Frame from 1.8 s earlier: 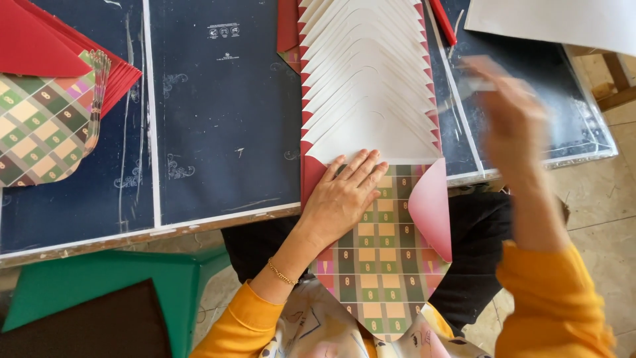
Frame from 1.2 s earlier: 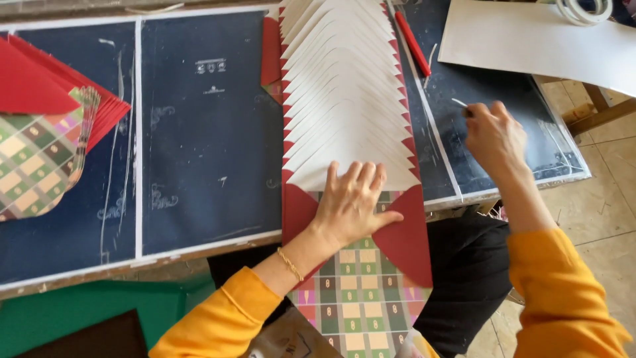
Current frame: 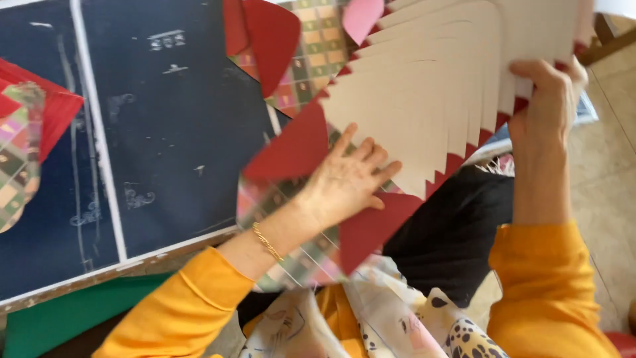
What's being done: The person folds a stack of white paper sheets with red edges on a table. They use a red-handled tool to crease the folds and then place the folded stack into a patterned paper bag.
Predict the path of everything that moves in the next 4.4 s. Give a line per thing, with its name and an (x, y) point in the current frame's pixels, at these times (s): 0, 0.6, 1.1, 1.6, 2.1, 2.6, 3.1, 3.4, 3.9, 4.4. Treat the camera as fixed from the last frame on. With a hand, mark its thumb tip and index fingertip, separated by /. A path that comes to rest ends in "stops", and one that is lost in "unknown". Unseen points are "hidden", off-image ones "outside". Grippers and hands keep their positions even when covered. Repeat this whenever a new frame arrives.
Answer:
stack of red envelopes with plaid lining: (388, 139) (405, 155) (389, 156) (388, 165) (393, 157) (399, 152) (398, 153) (393, 159) (399, 151) (404, 151)
left hand: (382, 207)/(397, 160) (376, 210)/(359, 146) (365, 212)/(323, 137) (353, 211)/(326, 150) (408, 147)/(392, 147) (414, 148)/(390, 155) (372, 135)/(370, 150) (375, 143)/(361, 153) (428, 146)/(408, 152) (392, 145)/(383, 154)
right hand: (511, 70)/(545, 58) (469, 126)/(464, 124) (364, 163)/(360, 126) (336, 161)/(343, 116) (377, 193)/(376, 184) (467, 100)/(459, 112) (378, 144)/(367, 106) (339, 172)/(342, 134) (457, 107)/(461, 104) (399, 134)/(388, 95)

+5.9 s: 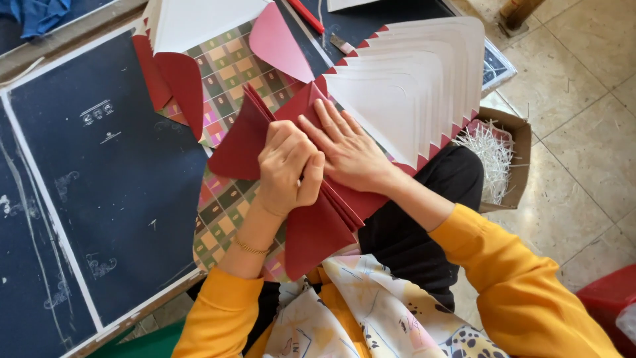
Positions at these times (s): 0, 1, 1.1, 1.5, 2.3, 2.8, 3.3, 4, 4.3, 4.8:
stack of red envelopes with plaid lining: (333, 159) (336, 152) (332, 151) (338, 150) (334, 154) (346, 144) (339, 148) (352, 142) (354, 139) (339, 149)
left hand: (325, 153)/(318, 163) (344, 134)/(339, 144) (341, 134)/(334, 145) (381, 117)/(371, 124) (361, 121)/(352, 134) (404, 114)/(390, 116) (372, 115)/(366, 127) (405, 107)/(393, 113) (402, 100)/(399, 98) (387, 104)/(379, 112)
right hand: (311, 160)/(300, 121) (339, 122)/(323, 89) (327, 145)/(318, 106) (373, 99)/(369, 94) (336, 135)/(332, 94) (431, 54)/(434, 56) (359, 108)/(347, 78) (435, 47)/(440, 47) (424, 43)/(395, 46) (354, 127)/(348, 114)

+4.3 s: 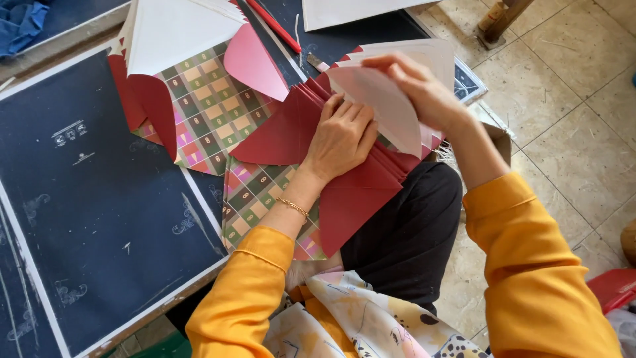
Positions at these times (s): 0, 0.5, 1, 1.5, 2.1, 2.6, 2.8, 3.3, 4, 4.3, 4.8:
stack of red envelopes with plaid lining: (328, 159) (313, 169) (319, 168) (307, 172) (319, 166) (316, 166) (331, 155) (334, 153) (336, 148) (339, 152) (302, 152)
left hand: (374, 121)/(371, 119) (357, 127)/(350, 134) (368, 133)/(355, 136) (337, 127)/(334, 136) (378, 126)/(368, 128) (349, 124)/(349, 133) (375, 111)/(373, 119) (402, 115)/(391, 118) (418, 117)/(416, 110) (408, 98)/(412, 81) (195, 191)/(164, 131)
right hand: (390, 68)/(366, 69) (330, 146)/(322, 133) (397, 66)/(393, 87) (328, 152)/(316, 124) (406, 56)/(418, 67) (336, 131)/(327, 96) (353, 126)/(344, 105) (459, 25)/(442, 57) (407, 104)/(401, 85) (393, 101)/(382, 103) (373, 171)/(386, 110)

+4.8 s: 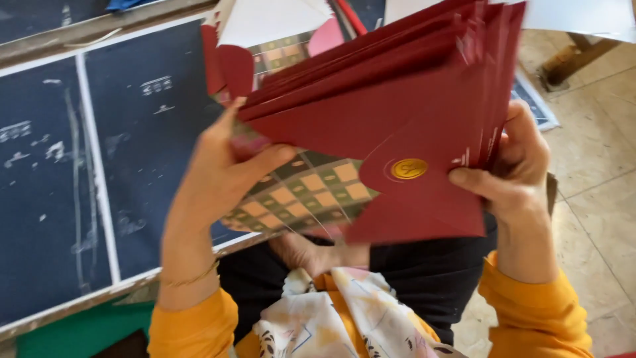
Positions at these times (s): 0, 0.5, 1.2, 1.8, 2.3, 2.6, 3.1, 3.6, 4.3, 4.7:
stack of red envelopes with plaid lining: (378, 139) (260, 155) (215, 168) (239, 140) (216, 156) (39, 151) (27, 169) (18, 168) stops
stack of red envelopes with plaid lining: (273, 45) (273, 45) (273, 45) (273, 45) (273, 45) (273, 45) (273, 64) (278, 64) (258, 46) (276, 70)
left hand: (291, 147)/(270, 91) (231, 211)/(121, 89) (338, 118)/(298, 101) (246, 153)/(184, 90) (198, 154)/(162, 131) outside outside (215, 57)/(207, 53) (181, 62)/(176, 55) (233, 111)/(218, 80)
right hand: (448, 170)/(476, 114) (291, 195)/(286, 165) (307, 178)/(308, 170) (299, 186)/(294, 147) (271, 196)/(272, 152) (327, 139)/(324, 127) (327, 35)/(339, 45) (314, 50)/(337, 23) (329, 39)/(339, 19) (339, 27)/(345, 46)

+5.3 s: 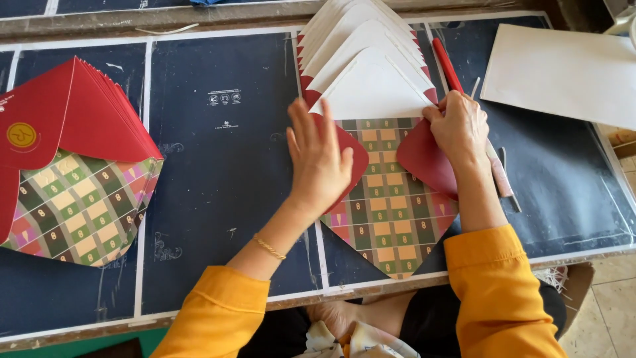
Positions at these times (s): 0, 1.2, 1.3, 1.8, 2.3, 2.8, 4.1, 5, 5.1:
stack of red envelopes with plaid lining: (378, 134) (369, 131) (369, 133) (373, 140) (377, 143) (372, 142) (369, 147) (367, 152) (370, 152)
left hand: (346, 150)/(331, 100) (397, 164)/(390, 126) (396, 165)/(390, 126) (397, 177)/(391, 138) (396, 186)/(391, 145) (400, 188)/(384, 136) (402, 195)/(390, 141) (403, 210)/(389, 155) (405, 210)/(390, 157)
right hand: (428, 112)/(442, 111) (436, 98)/(443, 99) (437, 94)/(442, 99) (433, 106)/(438, 101) (435, 104)/(433, 109) (432, 87)/(435, 89) (431, 82)/(432, 85) (426, 85)/(423, 91) (424, 88)/(426, 88)

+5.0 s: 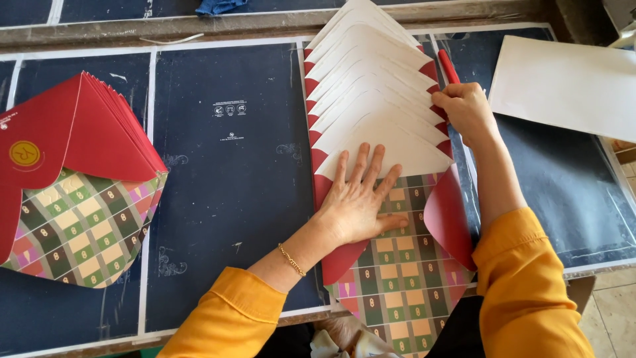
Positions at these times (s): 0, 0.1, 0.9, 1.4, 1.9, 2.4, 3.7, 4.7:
stack of red envelopes with plaid lining: (383, 171) (383, 171) (381, 178) (385, 181) (383, 181) (382, 182) (376, 191) (375, 186)
pink-handled craft knife: (512, 189) (512, 189) (512, 189) (512, 189) (512, 189) (512, 189) (457, 142) (423, 129)
left hand: (413, 223)/(398, 166) (414, 224)/(398, 168) (413, 232)/(401, 166) (409, 228)/(406, 161) (409, 228)/(405, 162) (409, 228)/(404, 163) (410, 245)/(419, 216) (408, 248)/(421, 218)
right hand: (433, 95)/(431, 101) (432, 98)/(433, 98) (434, 99)/(433, 106) (448, 81)/(434, 84) (437, 99)/(435, 102) (491, 118)/(481, 119) (463, 165)/(458, 131) (428, 143)/(427, 119)

